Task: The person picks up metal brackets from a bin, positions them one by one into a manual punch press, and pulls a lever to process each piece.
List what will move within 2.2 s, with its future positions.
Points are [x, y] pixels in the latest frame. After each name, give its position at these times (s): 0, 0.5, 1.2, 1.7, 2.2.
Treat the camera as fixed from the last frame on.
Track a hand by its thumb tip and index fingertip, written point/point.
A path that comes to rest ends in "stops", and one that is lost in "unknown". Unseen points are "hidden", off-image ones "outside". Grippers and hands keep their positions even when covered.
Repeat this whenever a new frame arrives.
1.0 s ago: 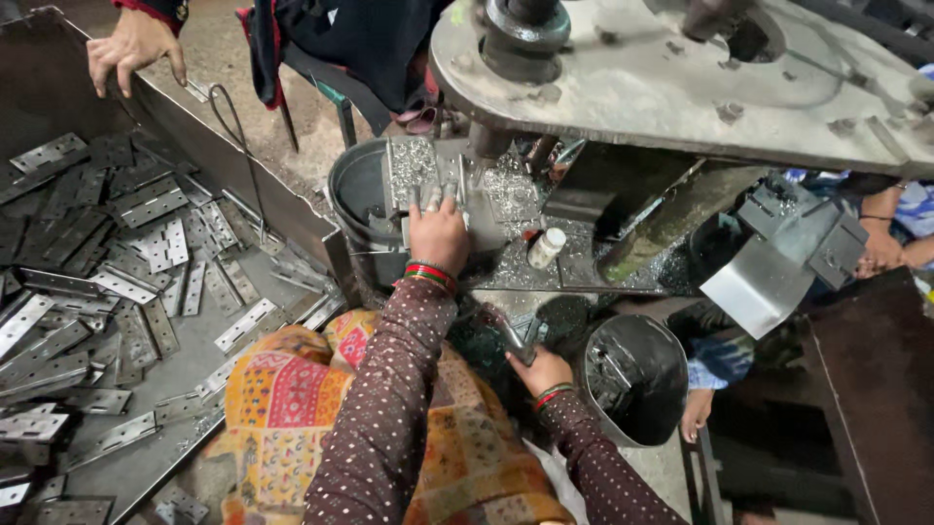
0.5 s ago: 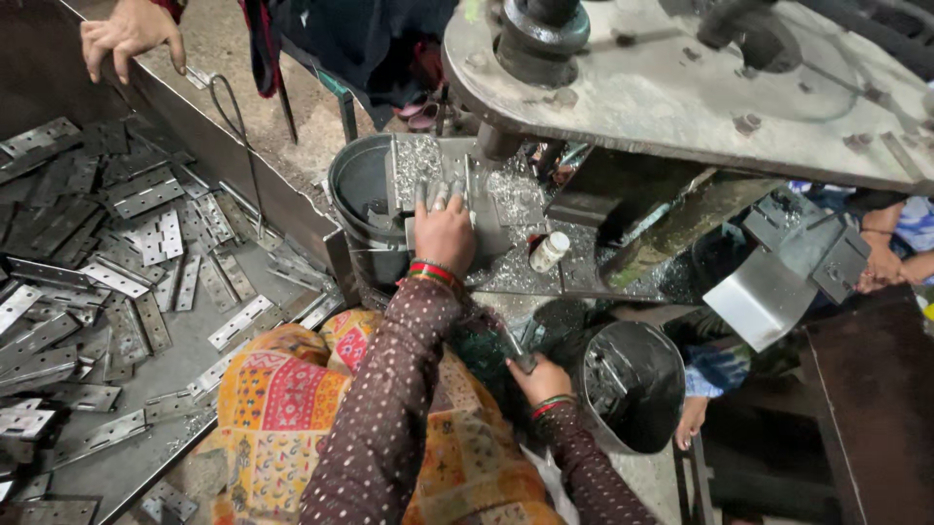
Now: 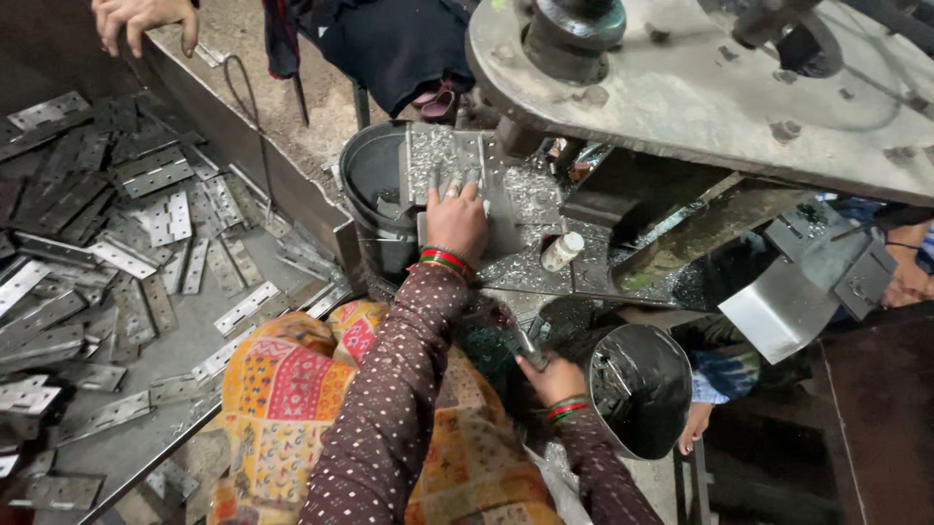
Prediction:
steel hinge bracket: [476, 166] [355, 233] hidden hidden hidden
metal press lever handle: [528, 350] [545, 328] [507, 337] [426, 305] [503, 292]
left hand: [480, 212]/[479, 216] [357, 262]/[357, 243] [242, 364]/[250, 360] unknown
right hand: [520, 359]/[544, 367] [531, 343]/[563, 349] [500, 348]/[531, 356] [430, 333]/[447, 330] [491, 311]/[503, 314]

